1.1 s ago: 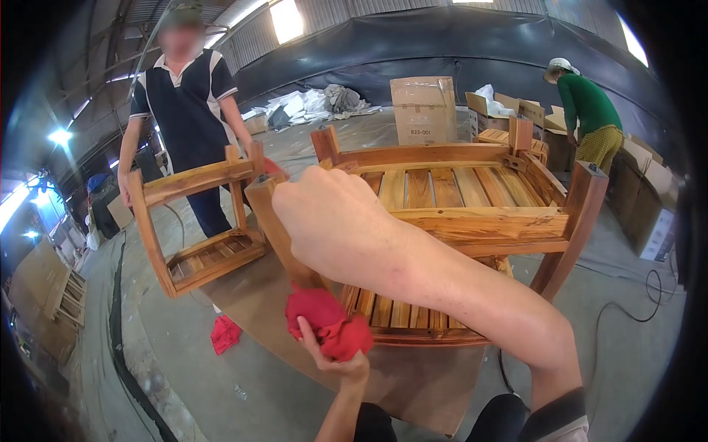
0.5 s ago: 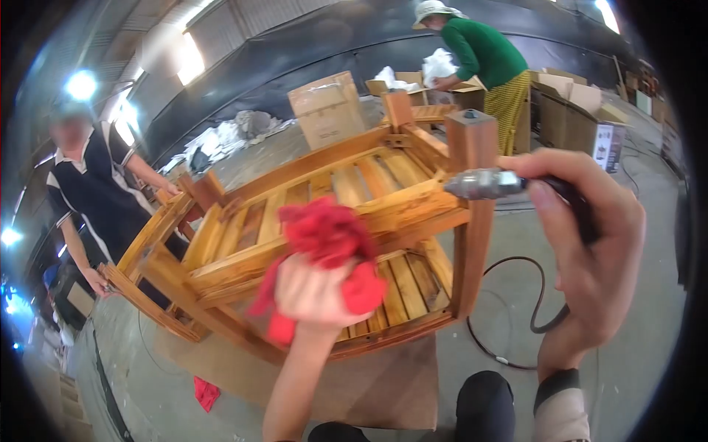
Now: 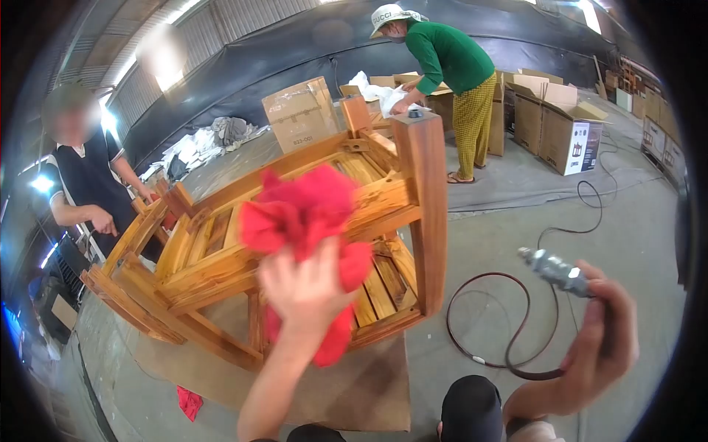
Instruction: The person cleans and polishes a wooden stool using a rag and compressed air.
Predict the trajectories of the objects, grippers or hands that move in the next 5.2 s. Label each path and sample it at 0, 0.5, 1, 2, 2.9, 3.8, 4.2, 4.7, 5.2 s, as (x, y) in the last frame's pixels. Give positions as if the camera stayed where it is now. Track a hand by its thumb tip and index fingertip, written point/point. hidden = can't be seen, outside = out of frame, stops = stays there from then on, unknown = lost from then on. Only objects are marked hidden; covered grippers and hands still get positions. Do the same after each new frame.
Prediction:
wooden slatted stool: (304, 243) (304, 243) (304, 243) (304, 243) (259, 277) (257, 291) (257, 273) (253, 257) (223, 233)
red rag: (308, 238) (338, 247) (281, 301) (249, 377) (191, 430) (214, 440) (201, 425) (192, 360) (114, 359)
metal air nozzle with hose: (559, 272) (497, 249) (455, 283) (474, 292) (447, 225) (470, 298) (447, 261) (384, 216) (429, 189)
left hand: (345, 272)/(327, 238) (374, 272)/(367, 255) (268, 301)/(265, 293) (229, 361)/(231, 352) (141, 364)/(160, 371) (166, 410)/(173, 402) (161, 388)/(169, 377) (168, 334)/(181, 329) (139, 298)/(161, 311)
right hand: (597, 302)/(595, 283) (515, 274)/(519, 254) (481, 296)/(481, 286) (479, 264)/(469, 280) (423, 197)/(435, 228) (450, 268)/(446, 283) (428, 225)/(425, 252) (373, 190)/(376, 215) (394, 170)/(400, 196)

